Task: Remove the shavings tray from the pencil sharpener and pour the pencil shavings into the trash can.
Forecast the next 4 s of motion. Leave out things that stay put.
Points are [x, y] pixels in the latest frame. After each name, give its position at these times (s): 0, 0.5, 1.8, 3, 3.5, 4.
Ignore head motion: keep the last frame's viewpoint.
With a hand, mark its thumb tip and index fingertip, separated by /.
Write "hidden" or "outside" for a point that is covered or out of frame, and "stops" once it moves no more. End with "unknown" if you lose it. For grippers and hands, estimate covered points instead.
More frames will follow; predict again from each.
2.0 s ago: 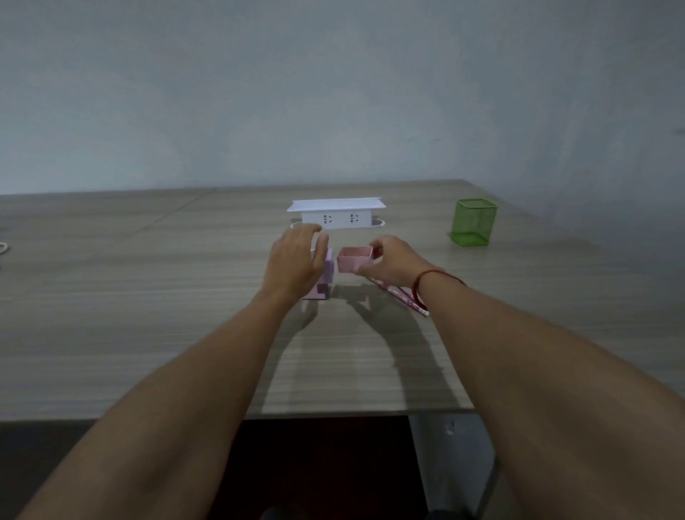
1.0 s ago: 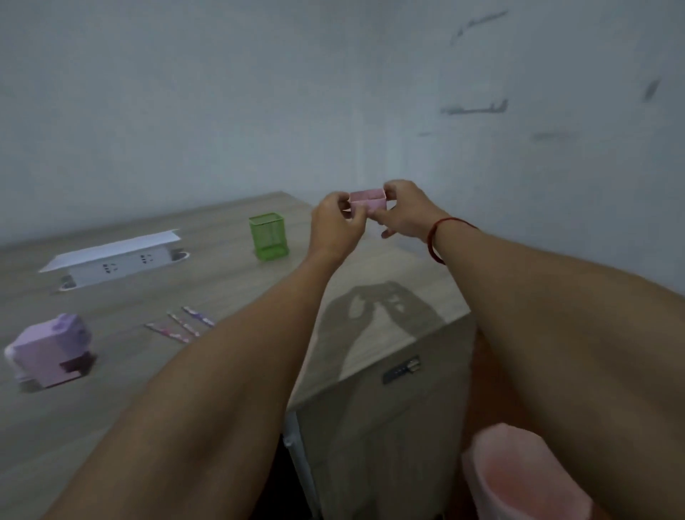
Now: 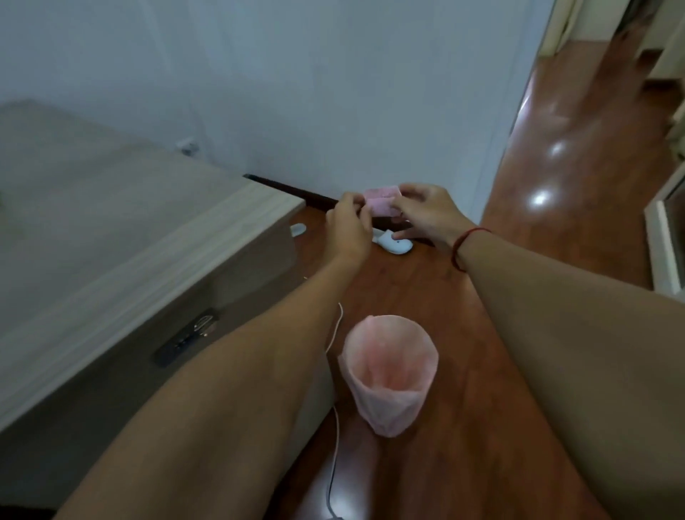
pink shavings tray: [382, 202] [379, 268] [391, 300] [390, 292] stops
left hand: [363, 207]/[363, 203] [368, 271]/[364, 267] [381, 285]/[378, 301] unknown
right hand: [393, 200]/[388, 195] [386, 263]/[384, 263] [392, 285]/[395, 300] [389, 275]/[396, 289] unknown

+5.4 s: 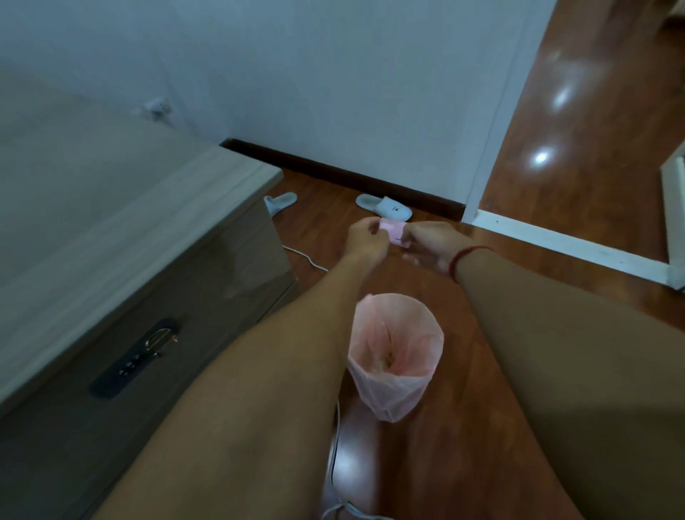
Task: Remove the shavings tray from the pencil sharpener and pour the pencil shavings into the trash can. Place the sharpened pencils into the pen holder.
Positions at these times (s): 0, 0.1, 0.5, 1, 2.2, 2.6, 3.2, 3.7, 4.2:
pink shavings tray: [393, 229] [396, 212] [315, 103] hidden outside outside outside outside hidden
left hand: [379, 237]/[383, 226] [381, 220]/[386, 210] [310, 107]/[319, 115] unknown
right hand: [405, 244]/[396, 233] [409, 230]/[398, 216] [324, 125]/[312, 102] unknown

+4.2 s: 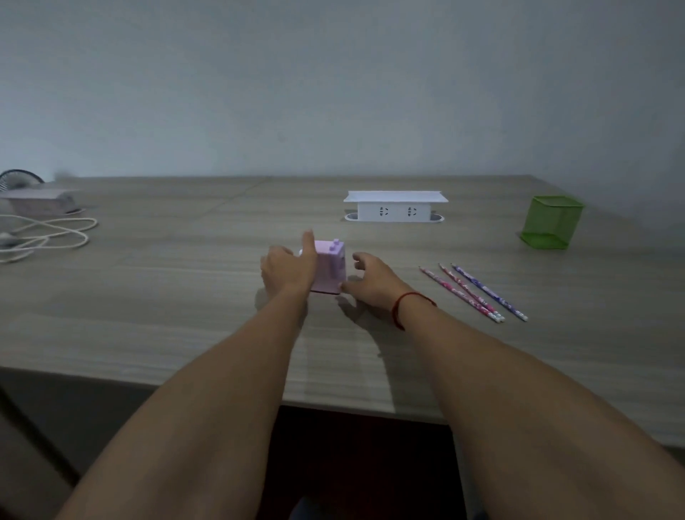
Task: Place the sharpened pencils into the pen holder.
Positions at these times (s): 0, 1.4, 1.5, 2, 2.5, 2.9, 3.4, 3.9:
pink patterned pencil: [459, 295] [421, 298] [416, 299] [414, 293] [423, 293] [421, 291] [498, 194] [583, 128]
pair of pink and blue pencils: [482, 293] [470, 289] [468, 289] [468, 286] [480, 289] [483, 286] [546, 197] [621, 126]
left hand: [302, 229]/[292, 255] [418, 277]/[412, 269] [418, 276]/[410, 267] [412, 278]/[407, 272] [421, 278]/[415, 273] [419, 278]/[412, 274] [495, 183]/[493, 190] [579, 119]/[572, 120]
right hand: [340, 286]/[354, 254] [462, 281]/[474, 279] [461, 284]/[472, 282] [459, 279]/[467, 282] [476, 283]/[485, 274] [481, 274]/[478, 275] [542, 199]/[539, 199] [612, 132]/[611, 133]

